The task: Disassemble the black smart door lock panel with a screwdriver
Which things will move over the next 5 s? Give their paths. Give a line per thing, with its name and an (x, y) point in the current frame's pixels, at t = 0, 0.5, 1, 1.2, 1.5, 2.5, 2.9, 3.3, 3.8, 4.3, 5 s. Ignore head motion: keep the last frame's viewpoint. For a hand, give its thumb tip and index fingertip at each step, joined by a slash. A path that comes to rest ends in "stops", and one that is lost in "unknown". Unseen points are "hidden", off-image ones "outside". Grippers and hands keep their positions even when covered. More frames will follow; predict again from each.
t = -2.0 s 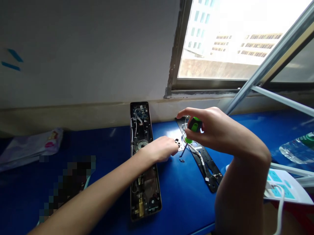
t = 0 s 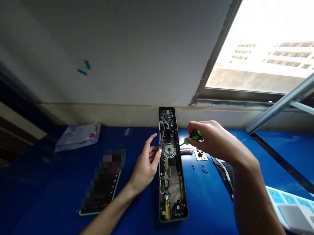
green and black screwdriver: (191, 139) (188, 146) (181, 176) (179, 181) (182, 185) (183, 189) stops
black smart door lock panel: (171, 161) (162, 168) (162, 174) (162, 176) (162, 175) (167, 177) (170, 181) (170, 183) (167, 182) stops
long white cable: (161, 146) (161, 146) (161, 146) (161, 146) (161, 146) (161, 146) (161, 146) (161, 146) (161, 146) (161, 146) (154, 178)
left hand: (161, 151)/(157, 136) (152, 144)/(149, 133) (152, 146)/(151, 134) (153, 146)/(151, 135) (154, 146)/(151, 135) (158, 149)/(155, 136) (160, 151)/(157, 138) (160, 152)/(157, 139) (156, 151)/(154, 138) stops
right hand: (189, 139)/(190, 140) (190, 147)/(187, 146) (183, 174)/(179, 168) (180, 181)/(177, 174) (185, 176)/(185, 175) (199, 165)/(194, 169) (210, 163)/(203, 159) (193, 159)/(187, 157) (177, 138)/(176, 142) (178, 163)/(182, 173) (160, 135)/(155, 139)

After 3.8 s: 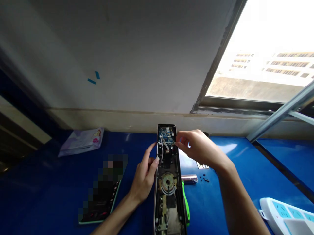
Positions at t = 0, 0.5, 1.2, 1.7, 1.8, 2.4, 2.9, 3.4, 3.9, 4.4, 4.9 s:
long white cable: (156, 183) (156, 183) (156, 184) (153, 182) (154, 183) (150, 206) stops
left hand: (158, 156)/(157, 144) (157, 156)/(157, 143) (159, 156)/(158, 144) (153, 153)/(149, 141) (155, 153)/(155, 145) (158, 157)/(161, 144) stops
right hand: (179, 144)/(178, 148) (180, 170)/(184, 180) (163, 141)/(157, 144) (170, 140)/(166, 136) (177, 141)/(174, 142) (182, 158)/(175, 157) (178, 157)/(171, 158) (178, 161)/(176, 169) (180, 145)/(179, 146) (163, 150)/(167, 155) (165, 148)/(163, 151)

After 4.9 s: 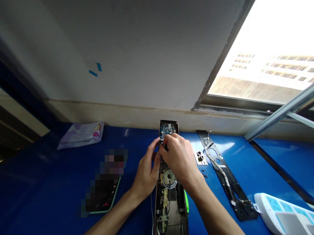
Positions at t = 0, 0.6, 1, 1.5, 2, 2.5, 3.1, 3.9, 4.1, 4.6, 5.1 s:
short ribbon cable: hidden hidden hidden (166, 139) (168, 138) (168, 138) (169, 136) (167, 140) (168, 140) (169, 139) (196, 146)
left hand: (160, 153)/(160, 139) (159, 153)/(159, 139) (150, 148)/(150, 136) (159, 153)/(162, 139) (161, 153)/(161, 138) (161, 152)/(160, 137) (162, 152)/(161, 137) (161, 152)/(162, 138) (161, 152)/(163, 139) (161, 151)/(162, 137) (191, 158)/(198, 154)
right hand: (166, 144)/(164, 146) (165, 147)/(161, 150) (158, 148)/(155, 150) (170, 141)/(169, 138) (169, 143)/(170, 147) (168, 143)/(171, 147) (168, 140)/(170, 145) (172, 133)/(170, 134) (172, 132)/(170, 134) (173, 132)/(172, 133) (198, 141)/(198, 139)

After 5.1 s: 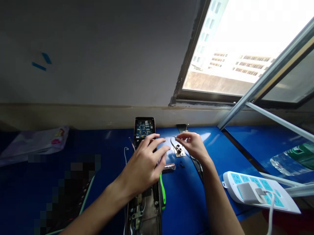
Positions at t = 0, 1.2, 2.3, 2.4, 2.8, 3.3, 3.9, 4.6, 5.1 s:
green and black screwdriver: (162, 183) (162, 183) (166, 176) (172, 168) (177, 141) (157, 119) (141, 128) (147, 126) (149, 127)
short ribbon cable: (172, 142) (169, 149) stops
left hand: (164, 154)/(171, 149) (157, 157)/(166, 150) (142, 159)/(151, 151) (141, 159)/(151, 151) (139, 158)/(147, 146) (138, 159)/(143, 144) (140, 162)/(145, 147) (140, 157)/(139, 139) (138, 162)/(139, 141)
right hand: (175, 137)/(175, 135) (162, 164)/(166, 164) (166, 178)/(167, 168) (172, 171)/(172, 163) (177, 144)/(181, 140) (160, 111)/(167, 98) (143, 129)/(143, 111) (149, 127)/(147, 111) (151, 125)/(153, 115)

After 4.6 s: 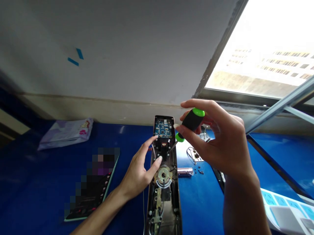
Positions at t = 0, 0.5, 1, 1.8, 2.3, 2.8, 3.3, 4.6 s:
green and black screwdriver: (186, 129) (187, 130) (182, 134) (185, 134) (188, 142) (192, 140) (192, 142) (191, 138)
left hand: (159, 157)/(158, 138) (157, 161)/(158, 140) (154, 162)/(165, 147) (154, 162)/(169, 151) (155, 161)/(168, 148) (156, 161)/(168, 148) (156, 161)/(168, 149) (156, 164)/(166, 146)
right hand: (179, 128)/(179, 110) (181, 126)/(183, 114) (176, 130)/(177, 122) (177, 131)/(181, 125) (173, 129)/(186, 141) (184, 133)/(179, 132) (183, 137)/(178, 131) (181, 132)/(181, 132)

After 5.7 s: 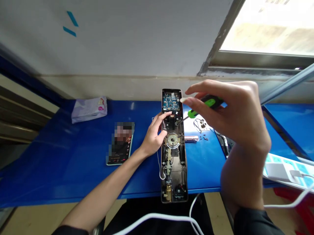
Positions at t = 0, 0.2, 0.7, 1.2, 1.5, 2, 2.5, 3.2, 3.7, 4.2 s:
green and black screwdriver: (199, 109) (198, 110) (201, 107) (201, 106) (199, 106) (200, 102) (217, 97) (226, 97) (239, 110) (239, 114)
left hand: (165, 132)/(171, 114) (165, 131)/(171, 114) (164, 129)/(171, 114) (163, 128)/(171, 113) (162, 127)/(170, 113) (164, 127)/(166, 111) (171, 127)/(173, 117) (172, 127)/(175, 127) (193, 123)/(193, 131) (197, 122)/(198, 130)
right hand: (186, 101)/(184, 100) (195, 101)/(182, 92) (197, 103)/(184, 89) (194, 104)/(185, 90) (193, 104)/(181, 89) (192, 103)/(187, 89) (215, 94)/(213, 85) (223, 95)/(222, 86) (236, 106)/(228, 98) (235, 108)/(225, 100)

